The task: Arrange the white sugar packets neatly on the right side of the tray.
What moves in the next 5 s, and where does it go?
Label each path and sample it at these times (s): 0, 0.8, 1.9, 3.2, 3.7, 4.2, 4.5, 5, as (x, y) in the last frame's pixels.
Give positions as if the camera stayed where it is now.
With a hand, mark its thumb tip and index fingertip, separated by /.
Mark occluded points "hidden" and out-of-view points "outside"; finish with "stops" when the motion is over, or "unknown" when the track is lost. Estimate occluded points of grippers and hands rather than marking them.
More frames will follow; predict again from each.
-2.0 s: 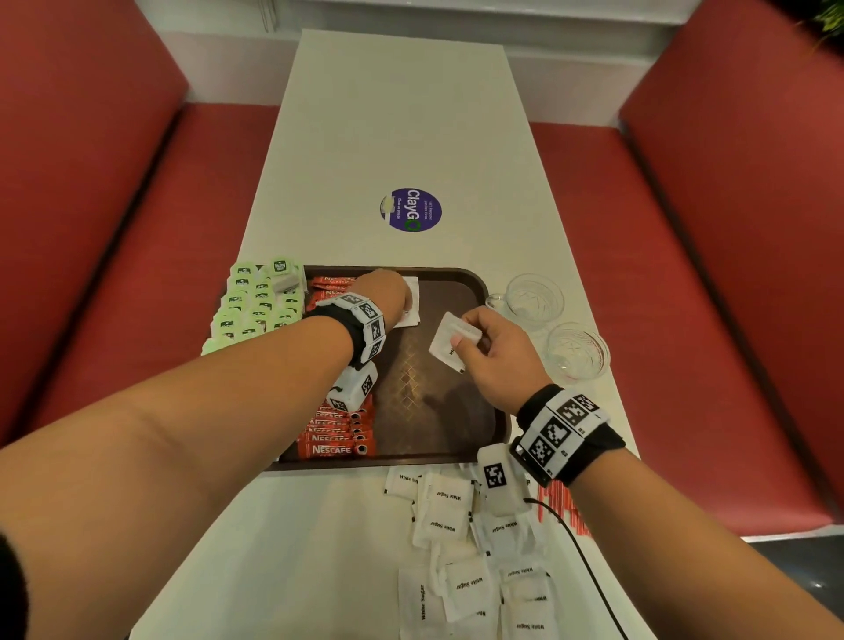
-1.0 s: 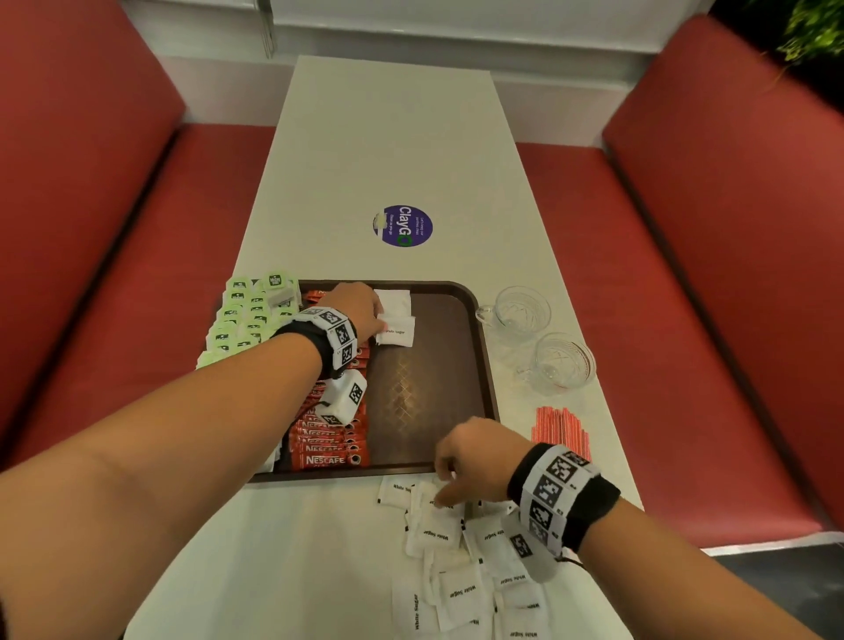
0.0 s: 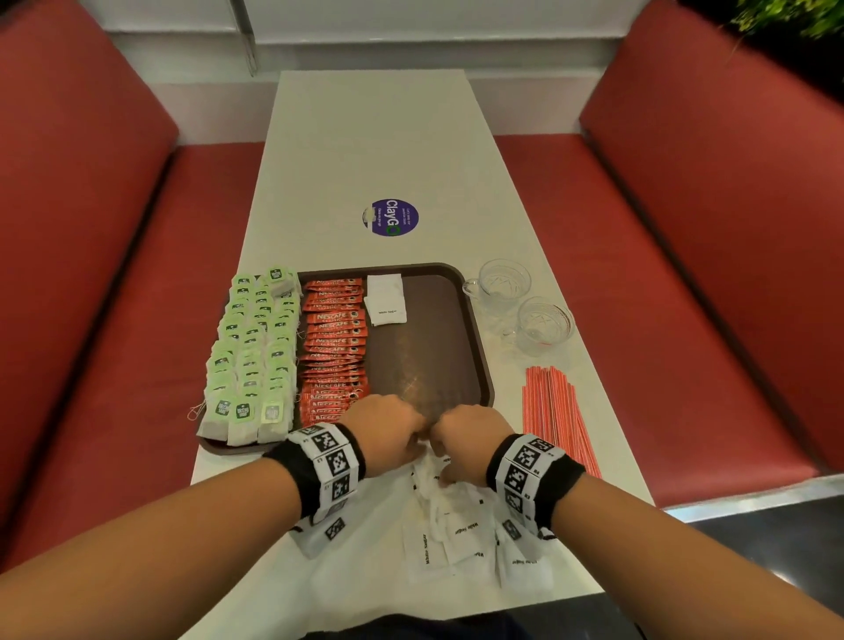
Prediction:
white sugar packet: hidden (449, 460) (355, 376) (393, 315) (391, 311) hidden hidden hidden
white sugar packet: hidden (466, 416) (374, 393) (430, 341) (391, 328) stops
left hand: (421, 442)/(415, 442) (450, 480)/(427, 457) (357, 393)/(346, 394) (395, 288)/(384, 291) (379, 321)/(377, 321) (380, 321)/(368, 303) (426, 349)/(419, 344) (444, 471)/(441, 436)
right hand: (438, 480)/(444, 457) (464, 413)/(468, 415) (377, 382)/(380, 385) (437, 329)/(442, 330) (447, 359)/(446, 354) (485, 460)/(485, 429) (491, 481)/(488, 444) (496, 458)/(503, 451)

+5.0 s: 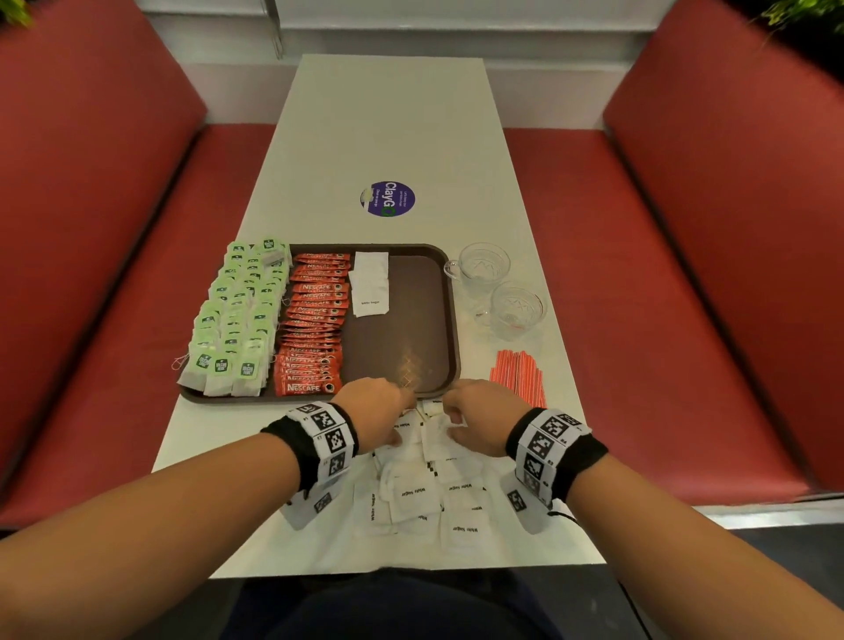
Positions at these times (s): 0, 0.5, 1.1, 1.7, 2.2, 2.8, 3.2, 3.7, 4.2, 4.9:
white sugar packet: (406, 422) (403, 384) (393, 325) (370, 312) hidden hidden hidden hidden hidden hidden
white sugar packet: hidden (445, 391) (419, 337) (418, 345) (418, 327) (369, 318) (374, 318) (368, 318) (368, 318) hidden
white sugar packet: (368, 418) (368, 418) (368, 418) (368, 418) (368, 418) (368, 418) (368, 418) hidden hidden (392, 362)
left hand: (402, 438)/(405, 407) (403, 385)/(390, 379) (388, 329)/(387, 321) (362, 310)/(353, 289) (412, 322)/(402, 325) (361, 317)/(357, 293) (373, 312)/(365, 293) (378, 412)/(388, 409) (375, 425)/(374, 421) (385, 358)/(385, 352)
right hand: (450, 429)/(458, 424) (451, 395)/(444, 397) (409, 341)/(409, 346) (418, 343)/(408, 342) (425, 322)/(426, 327) (435, 418)/(441, 397) (438, 445)/(440, 415) (443, 421)/(439, 406) (454, 409)/(436, 391) (403, 359)/(406, 363)

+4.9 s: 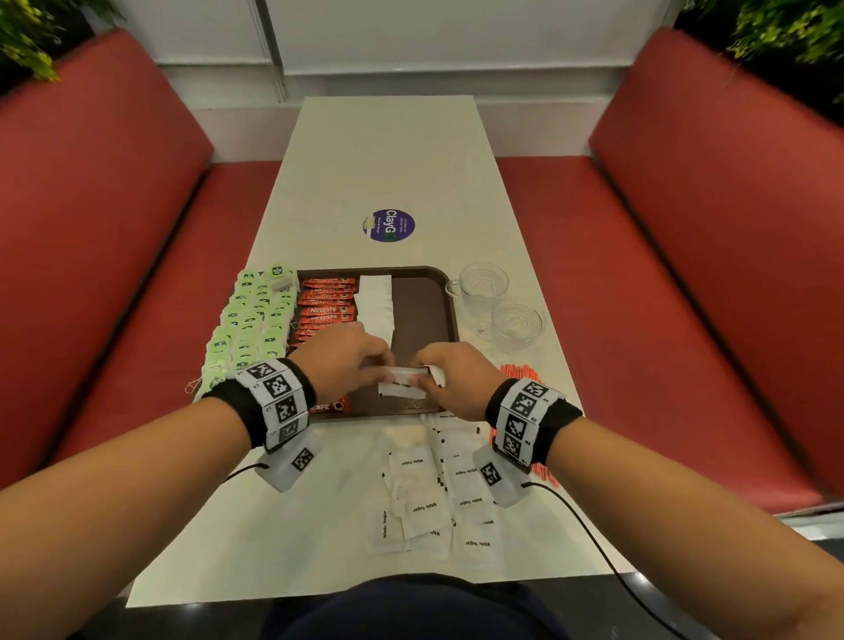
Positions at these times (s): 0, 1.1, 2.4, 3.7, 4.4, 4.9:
white sugar packet: (400, 377) (375, 345) hidden hidden hidden hidden
white sugar packet: (425, 380) (410, 353) (374, 353) (374, 355) hidden hidden
white sugar packet: hidden hidden hidden (448, 421) (432, 396) (402, 366)
white sugar packet: hidden hidden hidden (478, 410) (457, 373) (431, 367)
left hand: (394, 372)/(393, 367) (366, 346)/(358, 329) (371, 354)/(358, 337) (432, 421)/(429, 422) (422, 412)/(410, 398) (402, 367)/(397, 366)
right hand: (410, 373)/(414, 378) (419, 345)/(426, 354) (450, 447)/(447, 431) (489, 402)/(471, 400) (447, 377)/(443, 382) (416, 373)/(418, 370)

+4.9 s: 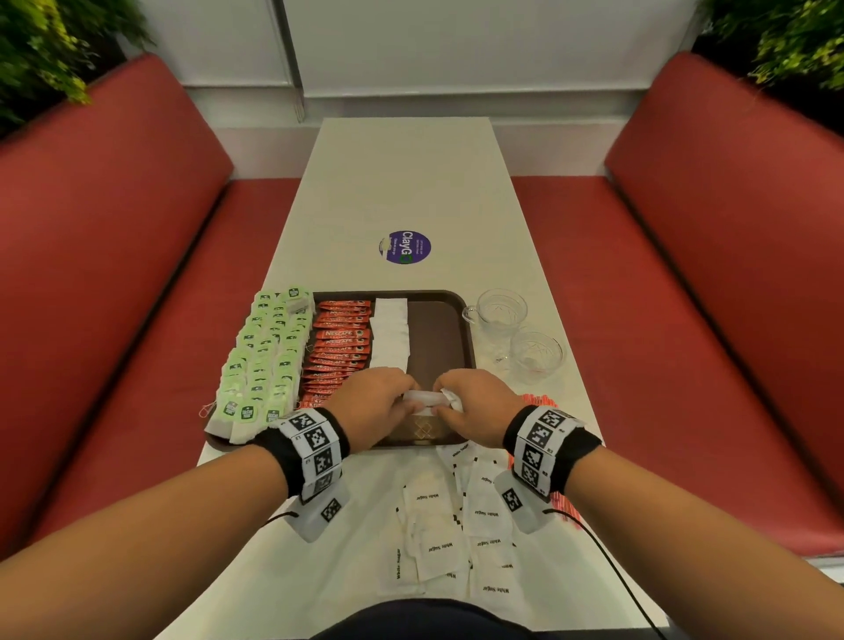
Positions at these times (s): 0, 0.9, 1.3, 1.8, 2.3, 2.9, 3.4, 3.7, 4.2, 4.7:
white sugar packet: (419, 397) (389, 392) hidden hidden hidden hidden hidden hidden hidden hidden
white sugar packet: (448, 399) (439, 408) (430, 391) (385, 405) (389, 401) hidden hidden hidden hidden hidden
white sugar packet: hidden hidden hidden hidden hidden (445, 447) (469, 423) (447, 419) (384, 412) (391, 411)
white sugar packet: hidden hidden hidden hidden hidden hidden hidden (476, 470) (476, 470) (472, 442)
left hand: (419, 398)/(413, 396) (388, 393)/(373, 374) (433, 403)/(427, 395) (378, 394)/(373, 389) (382, 391)/(372, 383) (444, 438)/(439, 435) (471, 435)/(464, 414) (447, 415)/(444, 409) (384, 404)/(383, 400) (393, 401)/(385, 395)
right hand: (433, 405)/(435, 401) (446, 397)/(450, 397) (443, 383)/(448, 386) (471, 439)/(498, 431) (472, 450)/(486, 436) (489, 443)/(498, 442) (480, 424)/(483, 424) (485, 473)/(505, 456) (495, 476)/(501, 461) (484, 439)/(481, 433)

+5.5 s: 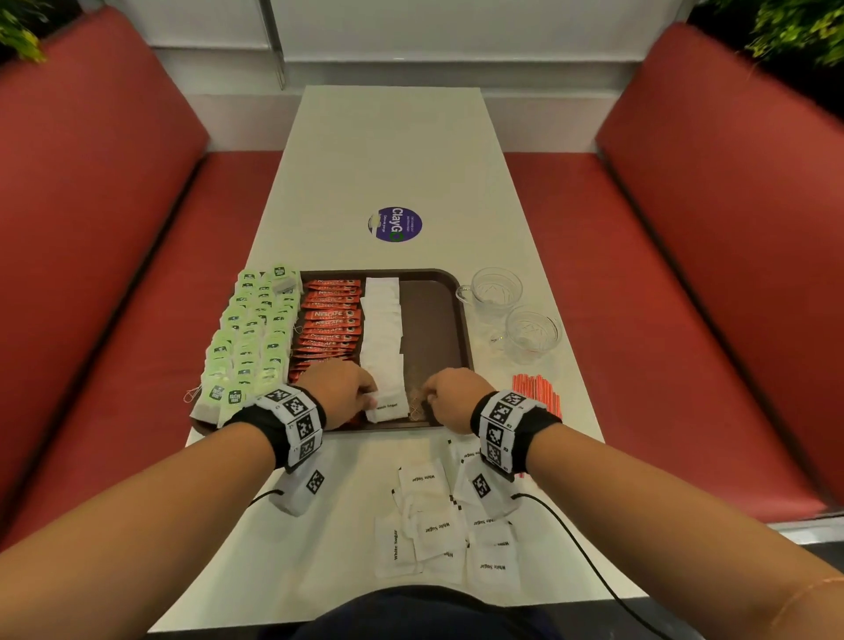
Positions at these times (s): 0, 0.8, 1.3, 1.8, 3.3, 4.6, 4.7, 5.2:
white sugar packet: hidden hidden (427, 475) (433, 469) (415, 287) hidden hidden hidden
white sugar packet: hidden hidden hidden (471, 473) (457, 345) (440, 303) (418, 282) (411, 294)
left hand: (376, 394)/(371, 390) (387, 400)/(375, 369) (430, 480)/(423, 454) (432, 473)/(429, 454) (412, 290)/(396, 273) (436, 297)/(433, 296) (415, 278)/(408, 277) (407, 288)/(396, 284)
right hand: (435, 399)/(426, 404) (420, 416)/(421, 421) (461, 465)/(465, 442) (474, 493)/(467, 455) (461, 349)/(467, 358) (455, 312)/(458, 310) (450, 327)/(455, 320) (469, 445)/(478, 429)

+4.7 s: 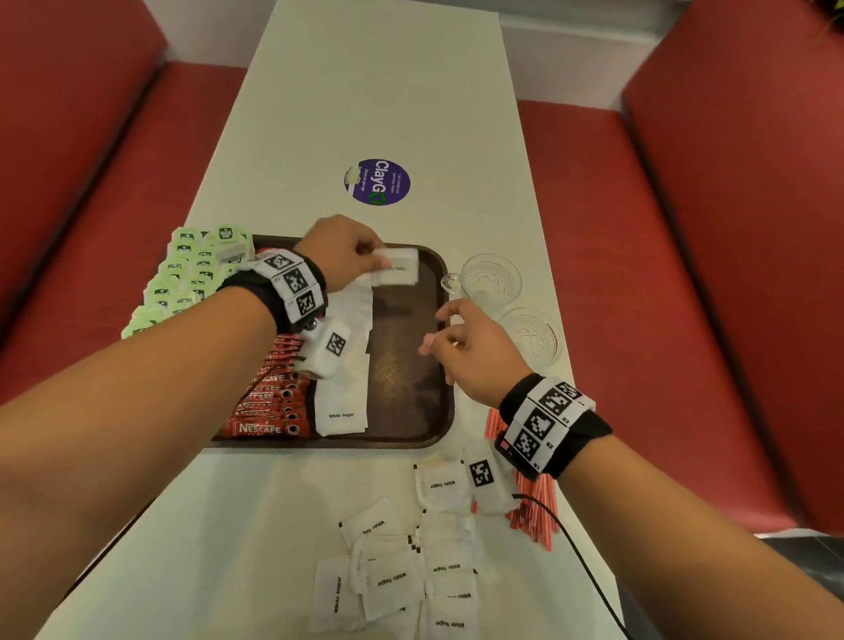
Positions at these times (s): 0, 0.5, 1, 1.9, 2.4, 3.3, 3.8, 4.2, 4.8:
white sugar packet: (394, 267) (388, 275) (391, 285) (391, 285) (391, 285) hidden hidden hidden hidden
white sugar packet: hidden hidden hidden (435, 435) (397, 396) (392, 270) (390, 280) hidden hidden
white sugar packet: (442, 484) (442, 484) (442, 484) (457, 434) (471, 400) (451, 336) (433, 328) (439, 312) (392, 294)
left hand: (391, 262)/(383, 258) (383, 267)/(371, 260) (431, 343)/(421, 342) (436, 431)/(428, 422) (410, 387)/(404, 379) (387, 260)/(383, 257) (388, 271)/(379, 256) (427, 310)/(419, 308) (379, 282)/(364, 284)
right hand: (428, 334)/(435, 324) (437, 476)/(450, 452) (441, 484)/(446, 462) (441, 441)/(456, 438) (461, 399)/(465, 402) (454, 335)/(457, 347) (437, 323)/(434, 318) (441, 317)/(444, 308) (442, 468)/(467, 442)

